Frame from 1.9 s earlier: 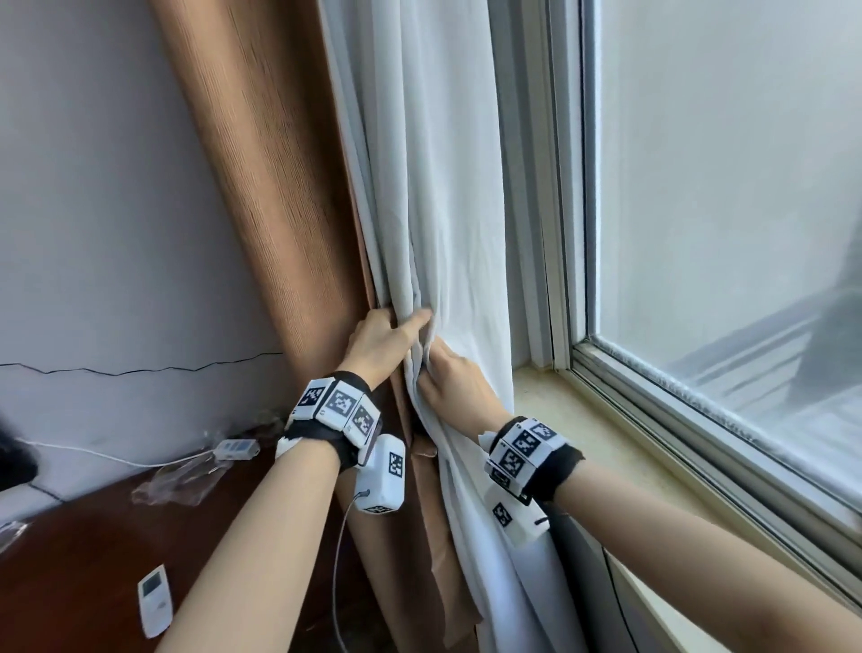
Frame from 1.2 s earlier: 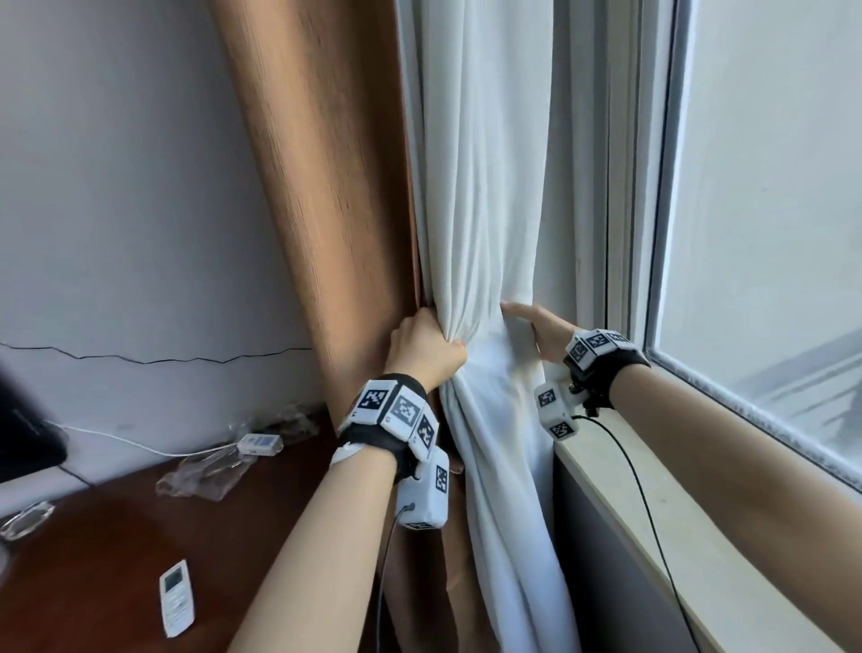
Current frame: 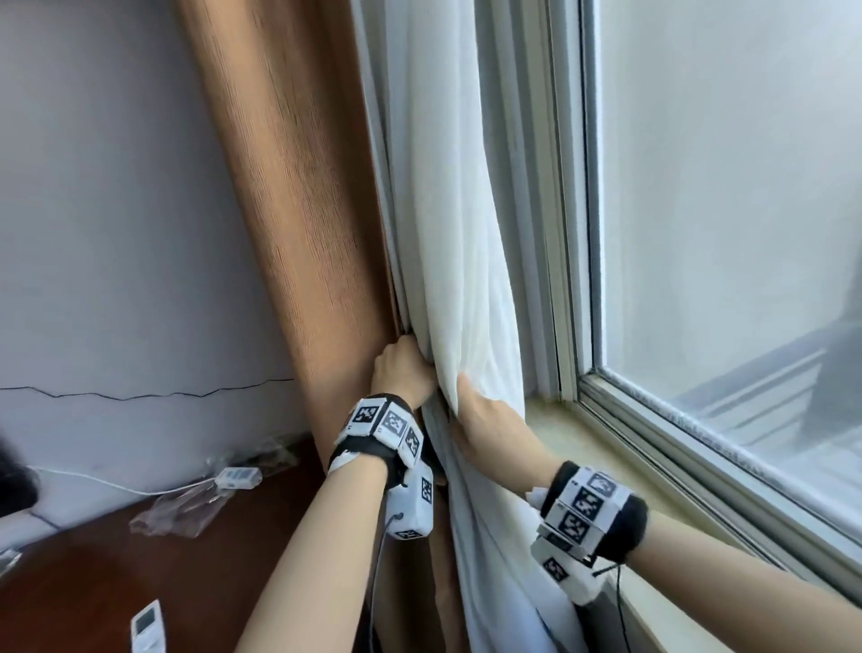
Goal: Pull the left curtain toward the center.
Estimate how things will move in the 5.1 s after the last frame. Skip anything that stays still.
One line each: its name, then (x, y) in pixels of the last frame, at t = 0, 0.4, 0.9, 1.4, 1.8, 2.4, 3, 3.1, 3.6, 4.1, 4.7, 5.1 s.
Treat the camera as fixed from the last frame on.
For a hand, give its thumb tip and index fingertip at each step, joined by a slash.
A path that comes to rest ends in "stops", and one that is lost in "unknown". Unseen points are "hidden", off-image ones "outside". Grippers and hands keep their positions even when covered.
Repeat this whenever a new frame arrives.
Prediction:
white sheer curtain: (461, 303) (456, 313) (441, 300) (435, 319) (464, 306) (437, 302) (382, 318) (384, 327) (357, 323) (409, 315) (363, 312) (358, 318)
brown curtain with silver lining: (330, 269) (330, 269) (330, 269) (330, 269) (330, 269) (330, 269) (330, 269) (330, 269) (260, 286) (300, 274) (267, 270) (262, 277)
left hand: (432, 360)/(420, 359) (481, 345)/(457, 344) (420, 341)/(402, 347) (422, 340)/(406, 344) (426, 337)/(408, 345) (476, 347)/(432, 359) (402, 357)/(375, 356) (399, 357)/(373, 356) (374, 359)/(342, 358) (440, 366)/(387, 361) (382, 367)/(356, 360) (371, 366)/(353, 357)
right hand: (465, 421)/(454, 390) (467, 415)/(453, 393) (472, 328)/(484, 315) (449, 347)/(453, 358) (508, 358)/(528, 388) (456, 420)/(439, 387) (416, 363)/(444, 354) (400, 377)/(409, 372) (454, 383)/(469, 385) (454, 413)/(456, 422) (439, 397)/(437, 392) (394, 368)/(411, 367)

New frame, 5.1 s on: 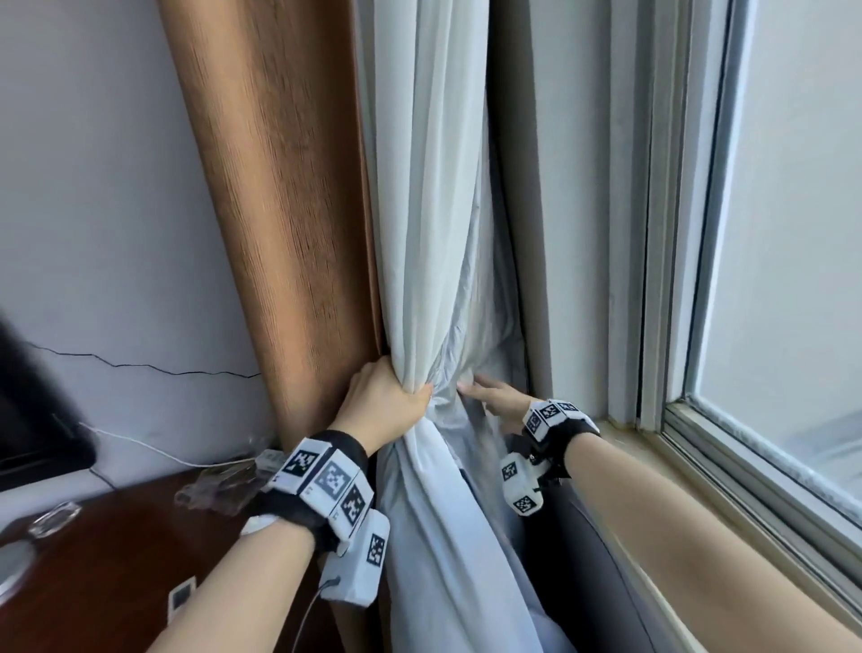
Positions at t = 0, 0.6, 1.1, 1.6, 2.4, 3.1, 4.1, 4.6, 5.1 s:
white sheer curtain: (418, 323) (399, 324) (405, 336) (402, 320) (463, 297) (426, 327) (489, 291) (513, 304) (483, 306)
brown curtain with silver lining: (317, 276) (302, 277) (306, 298) (303, 272) (358, 244) (328, 290) (412, 274) (445, 319) (417, 322)
left hand: (429, 380)/(408, 366) (413, 385)/(388, 367) (415, 381)/(393, 360) (406, 372)/(385, 370) (505, 350)/(463, 364) (426, 370)/(405, 372) (504, 336)/(480, 354) (566, 316)/(529, 344) (498, 363)/(475, 356)
right hand: (451, 380)/(466, 376) (466, 328)/(508, 320) (425, 352)/(414, 351) (519, 348)/(532, 363) (480, 486)/(462, 416) (478, 349)/(487, 344) (523, 444)/(529, 359) (545, 471)/(546, 383) (585, 554)/(561, 527)

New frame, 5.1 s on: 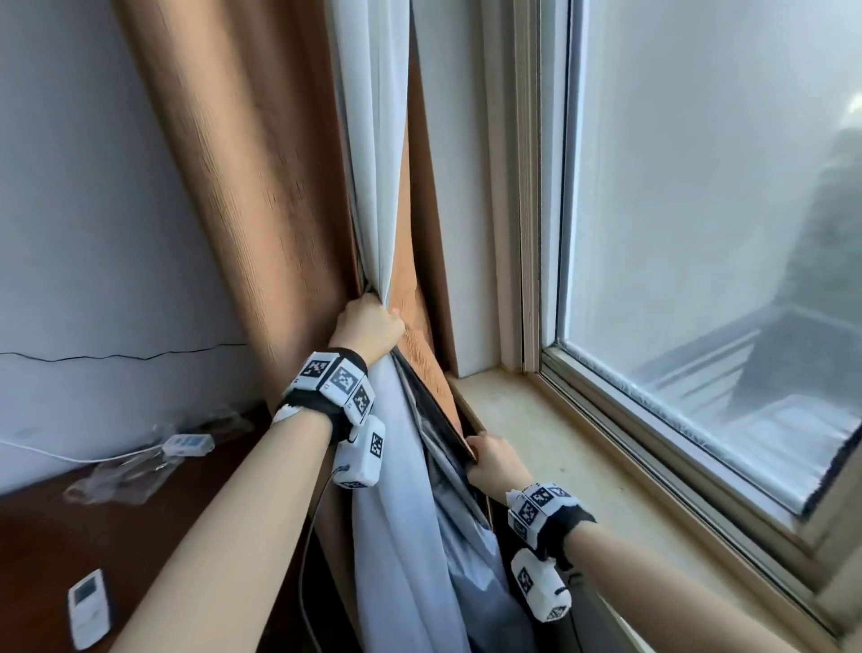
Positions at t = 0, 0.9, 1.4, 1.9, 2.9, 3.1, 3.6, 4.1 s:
white sheer curtain: (381, 263) (396, 257) (388, 267) (386, 276) (407, 264) (405, 248) (407, 200) (417, 322)
brown curtain with silver lining: (303, 256) (315, 255) (310, 268) (301, 281) (328, 260) (316, 238) (308, 200) (315, 231)
left hand: (395, 312)/(377, 309) (398, 302)/(389, 298) (394, 302)/(383, 297) (393, 309)/(381, 309) (407, 311)/(403, 310) (401, 311)/(398, 312) (407, 302)/(403, 312) (402, 327)/(401, 336)
right hand: (475, 466)/(457, 450) (475, 599)/(493, 563) unknown

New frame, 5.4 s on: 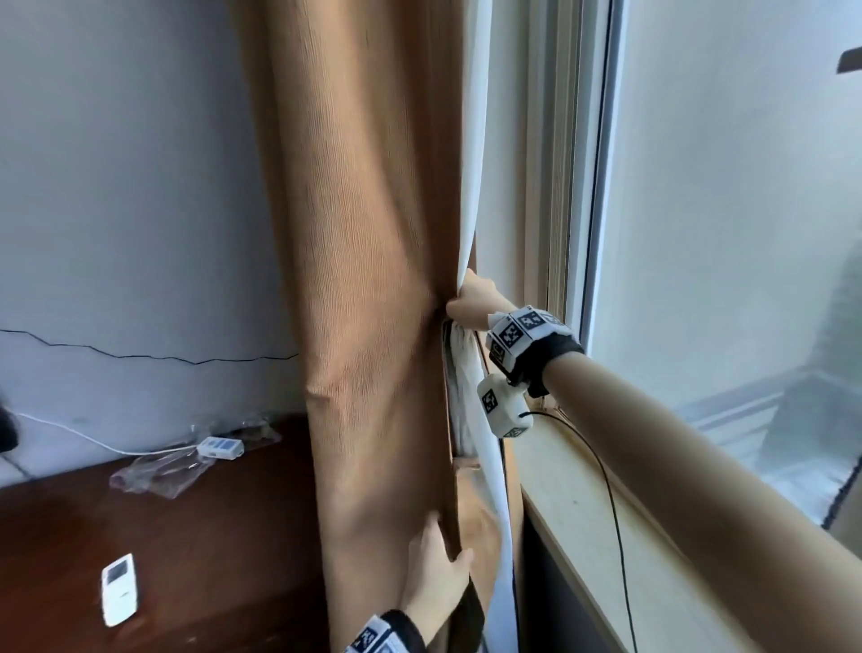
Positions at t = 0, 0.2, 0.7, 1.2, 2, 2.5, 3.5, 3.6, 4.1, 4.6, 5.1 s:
white sheer curtain: (467, 370) (470, 369) (459, 395) (463, 387) (437, 411) (454, 418) (476, 368) (476, 370) (471, 374) (485, 374) (489, 384)
brown curtain with silver lining: (380, 310) (384, 313) (380, 334) (382, 330) (362, 325) (371, 339) (397, 332) (396, 341) (387, 313) (399, 300) (392, 307)
left hand: (470, 550)/(452, 522) (447, 554)/(443, 567) (409, 505)/(384, 504) (444, 483)/(414, 469) (287, 535)/(305, 524) (350, 614)/(346, 613) (402, 501)/(410, 499) (346, 441)/(334, 423) (389, 422)/(361, 389) (470, 400)/(442, 352) (487, 423)/(469, 404)
right hand: (453, 307)/(453, 291) (460, 307)/(459, 292) (454, 305)/(459, 290) (453, 307)/(456, 291) (437, 304)/(444, 289) (450, 303)/(453, 290) (465, 307)/(466, 288) (467, 307)/(467, 291) (459, 312)/(457, 295) (475, 314)/(474, 297) (423, 322)/(455, 299)

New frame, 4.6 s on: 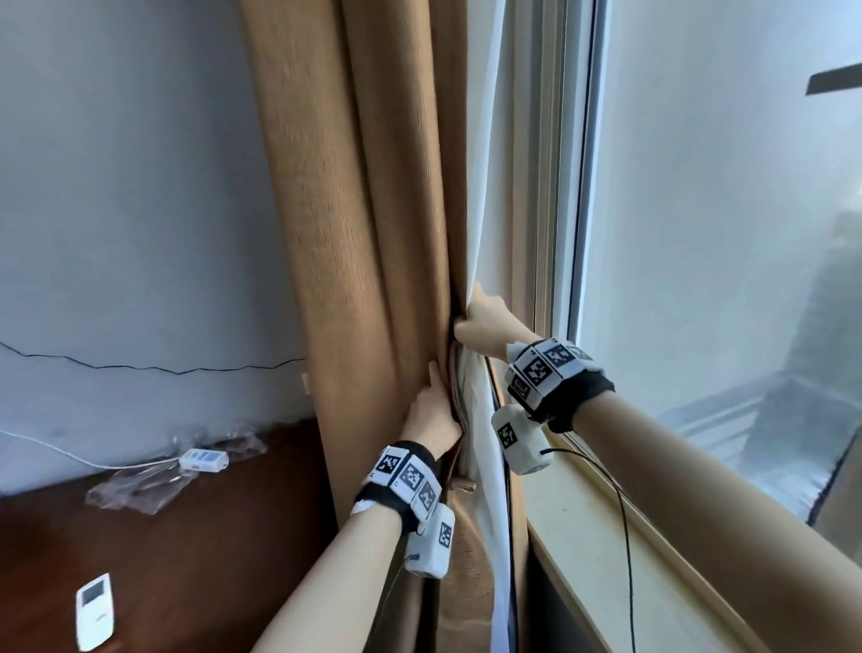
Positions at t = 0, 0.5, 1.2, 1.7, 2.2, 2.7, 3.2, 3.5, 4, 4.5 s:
white sheer curtain: (474, 384) (478, 394) (479, 404) (450, 401) (433, 403) (475, 415) (493, 415) (489, 421) (455, 427) (461, 416)
brown curtain with silver lining: (388, 310) (380, 317) (393, 340) (375, 343) (379, 324) (398, 322) (410, 331) (370, 339) (368, 342) (386, 322)
left hand: (459, 409)/(431, 361) (476, 432)/(458, 413) (343, 354)/(318, 358) (333, 376)/(321, 360) (435, 399)/(438, 382) (390, 369)/(398, 360) (351, 351)/(351, 364) (253, 357)/(256, 367) (360, 388)/(357, 398) (446, 413)/(461, 387)
right hand: (464, 324)/(462, 307) (412, 333)/(444, 308) (465, 333)/(467, 301) (444, 331)/(452, 309) (412, 334)/(427, 312) (468, 341)/(471, 313) (488, 344)/(490, 320) (481, 342)/(497, 307) (449, 347)/(466, 312) (412, 323)/(464, 303)

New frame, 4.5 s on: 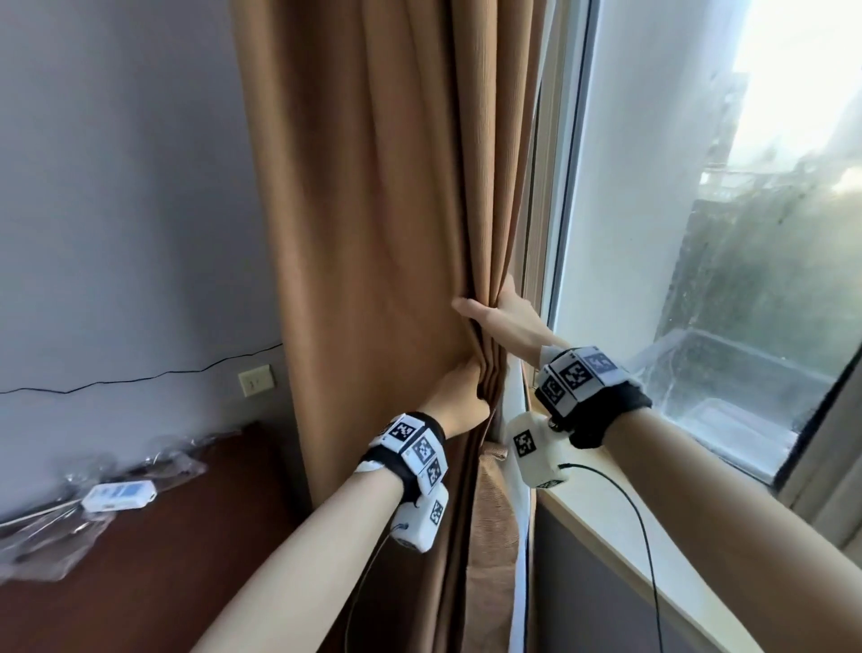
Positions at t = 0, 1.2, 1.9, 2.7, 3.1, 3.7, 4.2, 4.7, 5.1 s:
brown curtain with silver lining: (404, 303) (414, 324) (427, 310) (428, 317) (420, 318) (423, 303) (418, 304) (425, 310) (425, 327)
left hand: (479, 397)/(485, 367) (456, 393)/(441, 411) (491, 409)/(494, 387) (355, 352)/(324, 340) (383, 373)/(361, 391) (491, 386)/(485, 390) (481, 380)/(468, 383) (338, 368)/(286, 343) (355, 362)/(337, 353)
right hand: (455, 301)/(494, 276) (498, 325)/(502, 296) (462, 318)/(500, 288) (507, 327)/(510, 302) (505, 331)/(507, 302) (496, 335)/(501, 310) (491, 330)/(503, 296) stops

